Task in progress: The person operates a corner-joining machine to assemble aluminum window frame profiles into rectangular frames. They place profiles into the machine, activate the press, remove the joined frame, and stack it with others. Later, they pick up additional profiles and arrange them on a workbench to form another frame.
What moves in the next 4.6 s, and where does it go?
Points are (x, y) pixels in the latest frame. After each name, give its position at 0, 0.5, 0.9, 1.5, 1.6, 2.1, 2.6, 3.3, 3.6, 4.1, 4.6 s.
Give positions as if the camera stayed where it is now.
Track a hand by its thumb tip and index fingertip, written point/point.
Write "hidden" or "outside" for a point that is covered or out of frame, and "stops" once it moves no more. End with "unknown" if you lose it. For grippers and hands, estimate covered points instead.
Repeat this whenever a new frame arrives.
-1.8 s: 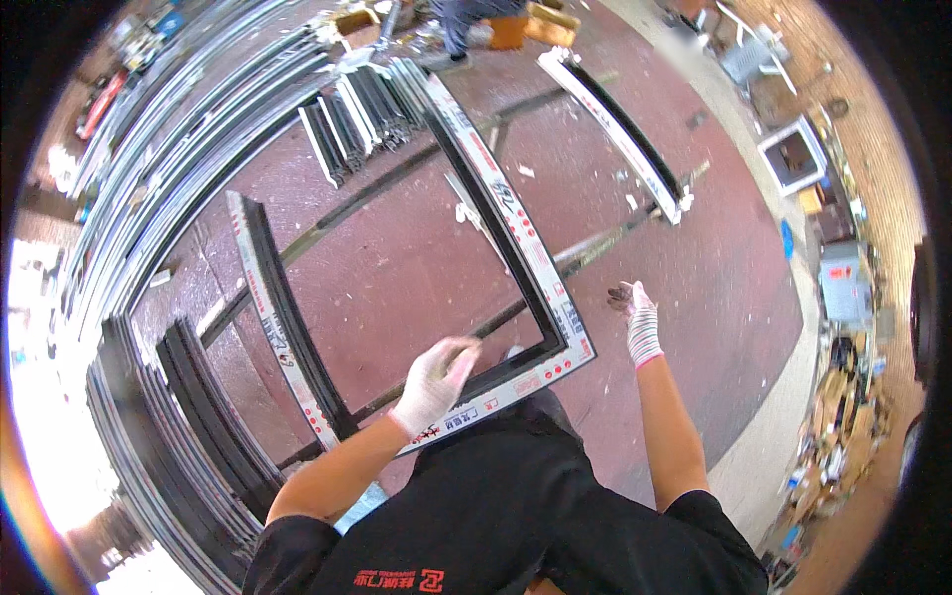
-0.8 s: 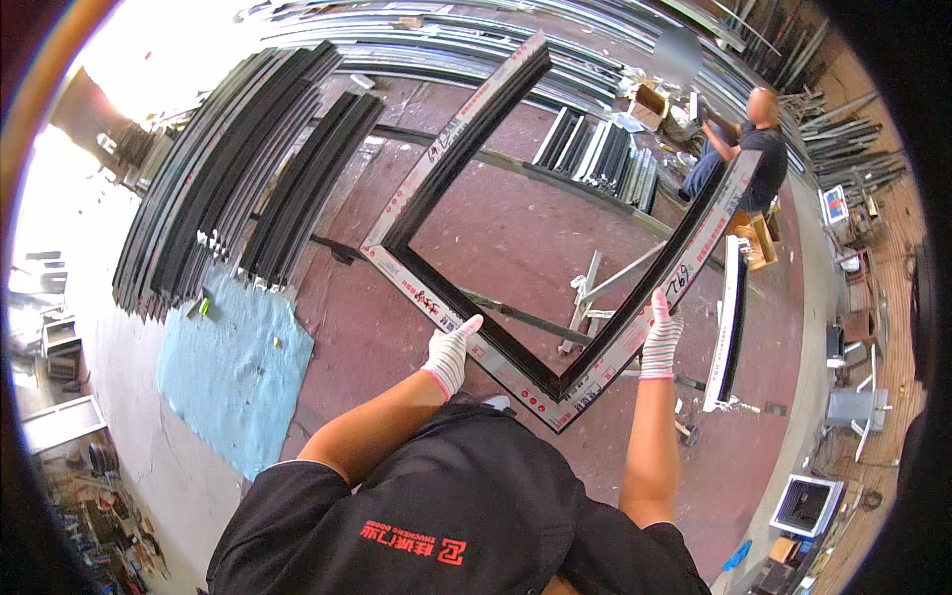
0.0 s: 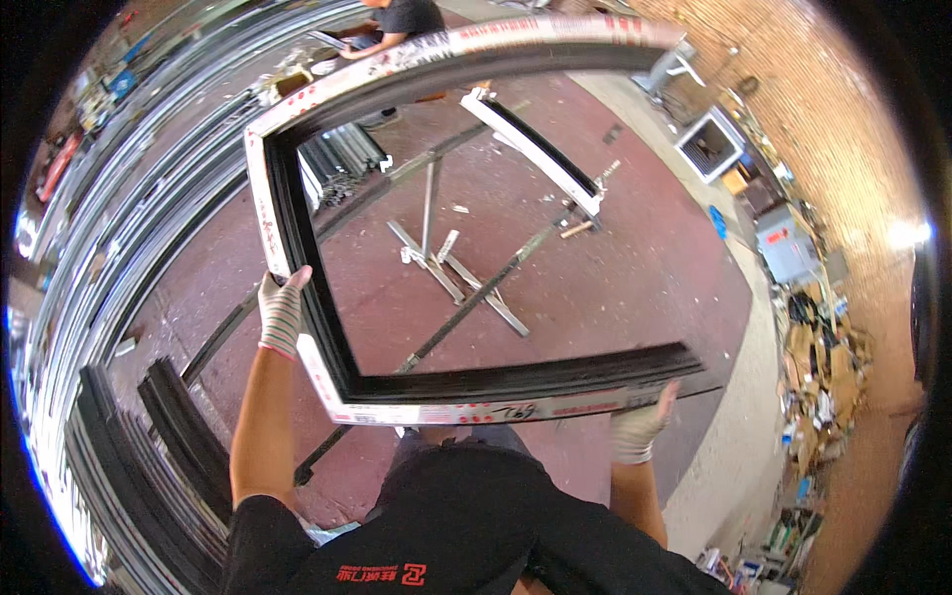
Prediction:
three-sided aluminum window frame: (290, 275) (327, 229) (339, 191) (325, 188) (323, 182) (320, 170) (328, 178) stops
short aluminum profile bar: (535, 149) (535, 149) (535, 149) (535, 149) (535, 149) (535, 149) (535, 149) (530, 152) (514, 148) (502, 138) (497, 182)
left hand: (309, 268)/(294, 261) (339, 230)/(333, 215) (346, 199)/(332, 181) (395, 367)/(340, 340) (417, 390)/(352, 384) (364, 396)/(343, 377) (437, 342)/(416, 318) (484, 401)/(482, 406) (518, 422)/(512, 422) (527, 427)/(520, 425) (546, 371)/(533, 367)
right hand: (672, 386)/(654, 358) (524, 477)/(519, 466) (546, 546)/(561, 543) (567, 475)/(572, 465) (588, 453)/(592, 445) (588, 448)/(590, 440) (593, 420)/(595, 413) (577, 187)/(580, 170) (529, 186)/(533, 159) (530, 176)/(540, 155) (575, 208)/(569, 180)

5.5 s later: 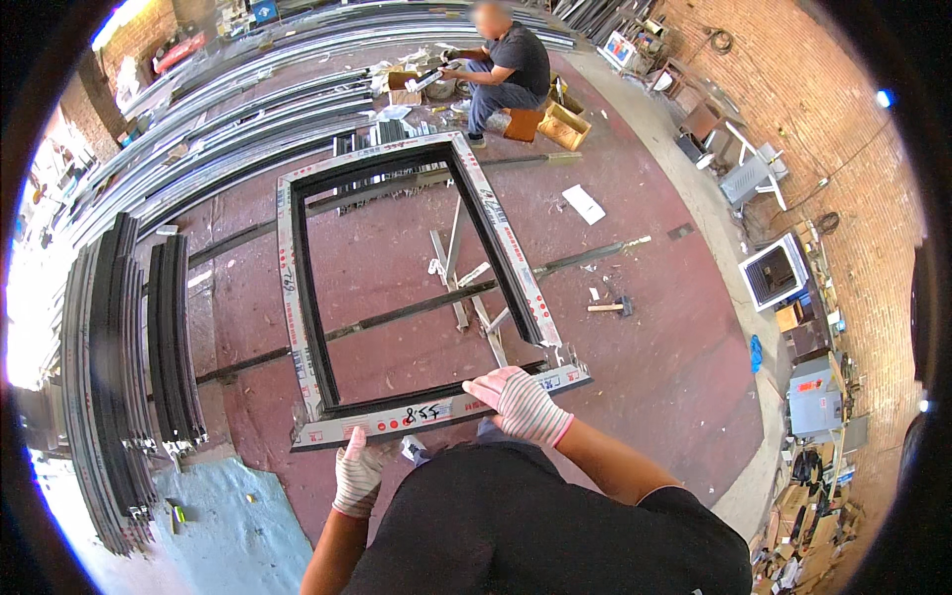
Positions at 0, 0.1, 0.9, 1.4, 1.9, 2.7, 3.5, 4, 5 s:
left hand: (355, 429)/(373, 420) (348, 430)/(368, 420) (387, 450)/(403, 446) (367, 437)/(384, 431) (366, 435)/(382, 430) (375, 439)/(375, 435) (377, 439)/(379, 437) (374, 437)/(379, 436) (339, 450)/(302, 406)
right hand: (492, 413)/(470, 384) (484, 416)/(468, 388) (538, 381)/(518, 384) (521, 379)/(507, 383) (519, 378)/(504, 381) (519, 376)/(506, 379) (522, 384)/(510, 383) (522, 378)/(508, 378) (513, 372)/(507, 372)

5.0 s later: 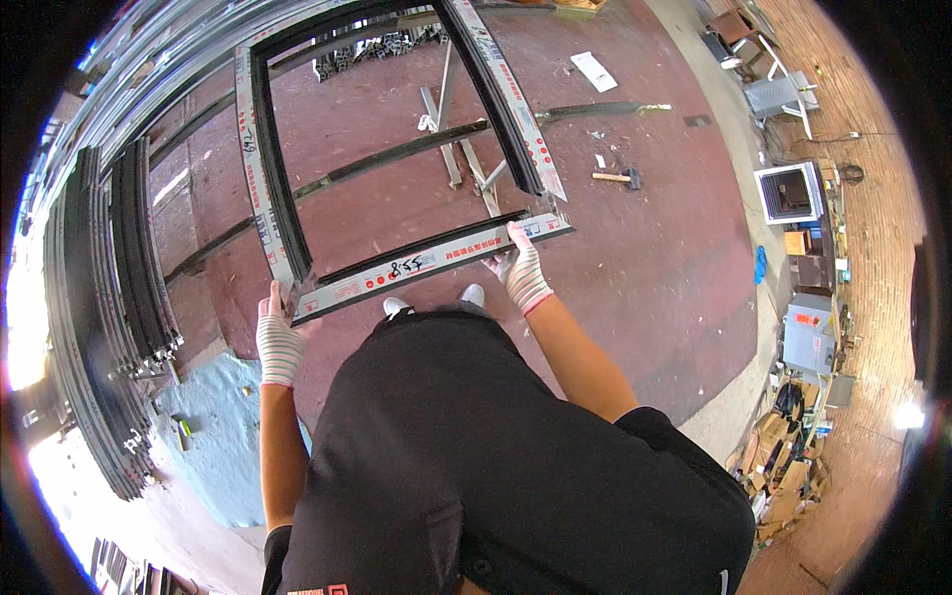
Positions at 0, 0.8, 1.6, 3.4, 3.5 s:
three-sided aluminum window frame: (335, 15) (331, 19) (275, 169) (275, 146) (275, 145)
short aluminum profile bar: (428, 262) (432, 259) (448, 256) (462, 251) (462, 251)
left hand: (317, 323)/(273, 279) (319, 324)/(275, 278) (321, 309)/(286, 280) (306, 259)/(316, 258) (304, 250)/(316, 251)
right hand: (512, 225)/(504, 226) (517, 221)/(506, 223) (490, 228)/(471, 242) (394, 261)/(391, 264) (393, 261)/(390, 264)

